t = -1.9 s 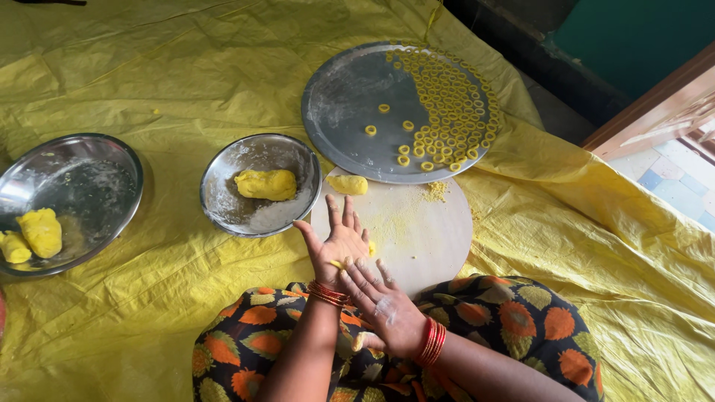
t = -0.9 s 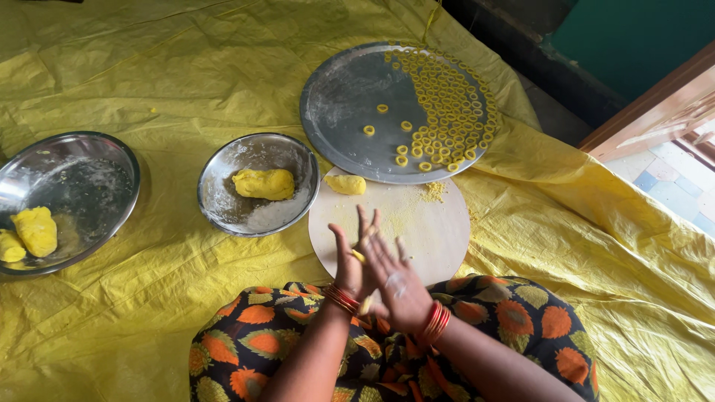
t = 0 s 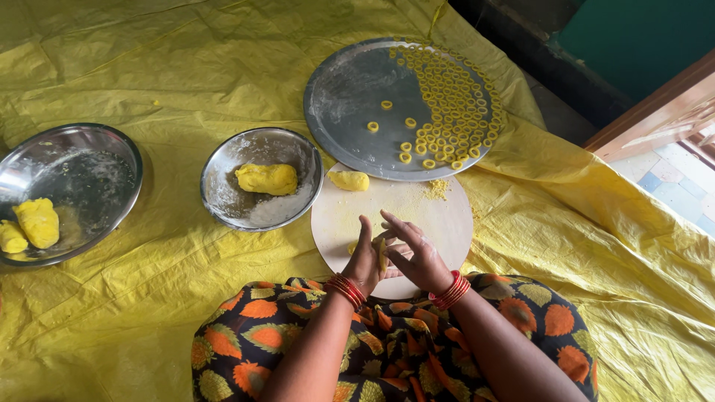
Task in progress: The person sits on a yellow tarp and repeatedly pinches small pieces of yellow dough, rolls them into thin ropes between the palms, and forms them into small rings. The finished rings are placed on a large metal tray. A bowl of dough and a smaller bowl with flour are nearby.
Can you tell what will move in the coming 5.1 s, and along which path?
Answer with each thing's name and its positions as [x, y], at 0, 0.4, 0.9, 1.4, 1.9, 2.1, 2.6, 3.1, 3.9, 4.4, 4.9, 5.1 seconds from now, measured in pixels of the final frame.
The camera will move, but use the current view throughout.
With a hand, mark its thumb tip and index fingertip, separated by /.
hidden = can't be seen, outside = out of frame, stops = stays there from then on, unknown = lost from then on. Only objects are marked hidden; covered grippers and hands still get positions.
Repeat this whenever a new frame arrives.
small yellow dough rope / ring: [383, 255] [388, 246] [373, 230] [362, 223] [360, 228] [361, 229] [357, 228] [356, 227] [364, 223] [374, 237] hidden hidden
left hand: [359, 218]/[401, 229] [390, 236]/[396, 245] [366, 218]/[378, 223] [359, 209]/[359, 207] [356, 211]/[362, 205] [356, 211]/[361, 205] [353, 210]/[359, 206] [352, 209]/[358, 203] [335, 204]/[367, 200] [335, 214]/[372, 202] [329, 216]/[369, 195] [324, 219]/[359, 202]
right hand: [388, 256]/[385, 212] [397, 248]/[399, 206] [402, 228]/[411, 200] [379, 242]/[380, 236] [384, 248]/[373, 241] [399, 231]/[395, 227] [433, 253]/[421, 254] [416, 246]/[389, 228] [397, 229]/[394, 220] [381, 246]/[379, 232] [372, 266]/[380, 209] [363, 279]/[368, 222]

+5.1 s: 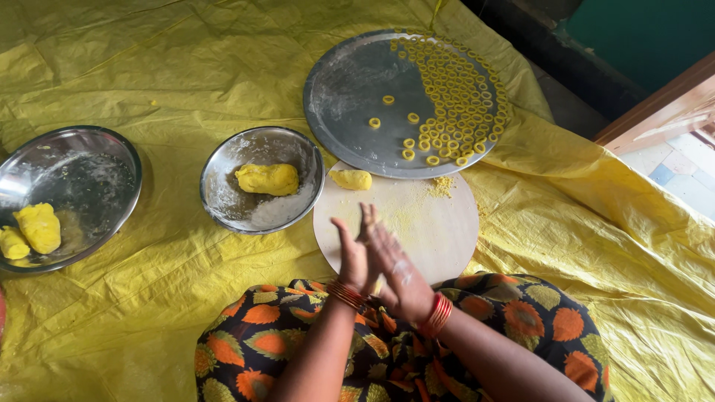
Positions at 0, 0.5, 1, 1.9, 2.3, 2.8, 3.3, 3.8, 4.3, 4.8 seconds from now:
small yellow dough rope / ring: hidden hidden [371, 241] [350, 251] [368, 240] [360, 243] [365, 243] [352, 242] stops
left hand: [329, 223]/[364, 203] [329, 223]/[371, 205] [321, 219]/[382, 197] [303, 224]/[345, 189] [324, 223]/[384, 202] [322, 223]/[373, 201] [307, 220]/[372, 189] [298, 223]/[350, 185] stops
right hand: [370, 285]/[373, 226] [371, 282]/[369, 224] [400, 259]/[386, 210] [366, 322]/[356, 251] [369, 283]/[379, 219] [364, 300]/[366, 232] [395, 268]/[393, 211] [372, 310]/[368, 238] stops

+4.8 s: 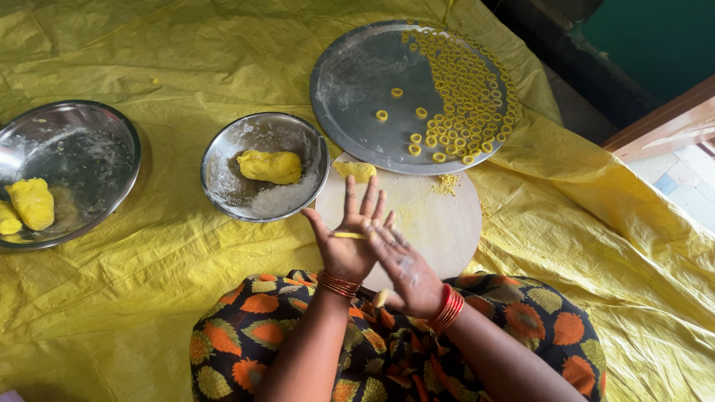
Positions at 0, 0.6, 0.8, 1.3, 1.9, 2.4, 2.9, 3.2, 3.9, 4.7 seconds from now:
small yellow dough rope / ring: [352, 236] [357, 250] [362, 234] [365, 233] [352, 236] [349, 234] [354, 229] [368, 225] [406, 216] [406, 225]
left hand: [300, 210]/[353, 172] [314, 209]/[364, 175] [328, 207]/[374, 179] [316, 209]/[373, 177] [302, 209]/[356, 171] [299, 210]/[353, 173] [301, 211]/[354, 173] [303, 206]/[355, 170] [391, 223]/[399, 208] [392, 217]/[392, 206]
right hand: [377, 301]/[371, 231] [375, 330]/[359, 251] [381, 302]/[374, 227] [376, 291]/[378, 221] [377, 309]/[371, 235] [374, 305]/[368, 235] [374, 297]/[372, 225] [393, 243]/[394, 215] [435, 213]/[433, 203] [418, 221]/[414, 210]

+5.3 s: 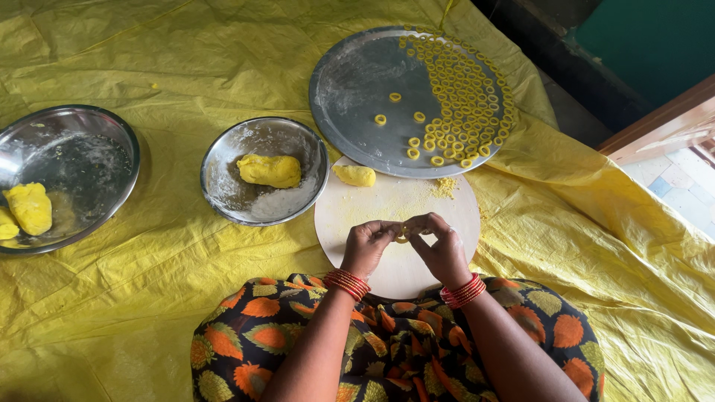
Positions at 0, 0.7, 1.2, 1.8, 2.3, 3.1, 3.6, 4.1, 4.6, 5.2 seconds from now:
small yellow dough rope / ring: [402, 234] [400, 234] [403, 238] [402, 239] [403, 241] [405, 238] [392, 235] [395, 202] [411, 168] [411, 168]
left hand: [397, 230]/[400, 227] [393, 233]/[392, 222] [399, 236]/[398, 224] [399, 235]/[397, 226] [399, 235]/[399, 228] [399, 236]/[399, 236] [386, 226]/[389, 227] [396, 195]/[394, 195] [398, 159]/[377, 152] [376, 264]/[368, 242]
right hand: [410, 236]/[409, 224] [411, 236]/[408, 219] [410, 236]/[409, 221] [406, 241]/[407, 226] [409, 241]/[407, 230] [414, 233]/[411, 215] [455, 196]/[450, 185] [481, 184]/[478, 172] [492, 185]/[489, 173] [431, 197]/[422, 194]

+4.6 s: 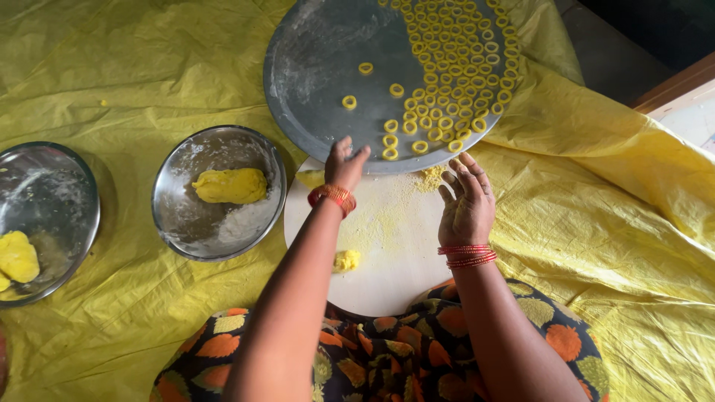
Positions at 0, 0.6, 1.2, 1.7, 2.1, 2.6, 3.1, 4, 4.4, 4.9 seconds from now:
rough yellow dough lump: [346, 261] [352, 258] [335, 261] [332, 251] [327, 242] hidden hidden [334, 255] [336, 243] hidden
small yellow dough piece: hidden hidden hidden hidden [383, 206] [362, 214] [362, 225] [379, 211] [370, 214] [337, 242]
left hand: [368, 146]/[348, 139] [359, 261]/[349, 239] [358, 258]/[346, 236] [357, 241]/[342, 227] [349, 235]/[333, 221] [360, 234]/[347, 209] [355, 233]/[352, 218] [340, 245]/[336, 237] [335, 234]/[335, 224] [296, 217]/[324, 188]
right hand: [466, 171]/[464, 155] [399, 193]/[392, 187] [363, 246]/[361, 229] [362, 235]/[369, 222] [393, 208]/[385, 202] [384, 213]/[371, 212] [371, 225]/[367, 220] [394, 207]/[382, 206] [389, 208]/[379, 213] [354, 258]/[340, 243]

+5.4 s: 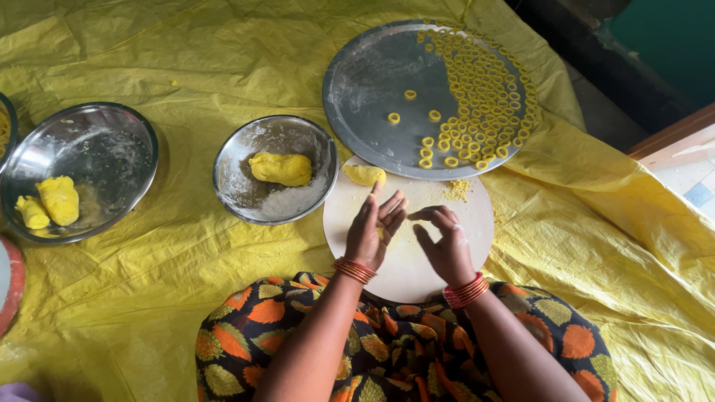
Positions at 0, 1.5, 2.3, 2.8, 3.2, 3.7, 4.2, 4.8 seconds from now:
small yellow dough piece: [380, 232] hidden hidden hidden [413, 245] [392, 243] [362, 249] [370, 244]
left hand: [367, 196]/[378, 181] [356, 210]/[376, 180] [336, 208]/[359, 178] [344, 207]/[358, 184] [388, 226]/[409, 207] [350, 212]/[414, 202] [322, 206]/[366, 178] [333, 208]/[380, 186]
right hand: [416, 228]/[413, 218] [395, 290]/[396, 237] [375, 322]/[381, 251] [374, 316]/[383, 247] [420, 243]/[426, 199] [393, 261]/[409, 200] [364, 303]/[373, 236] [363, 293]/[380, 222]

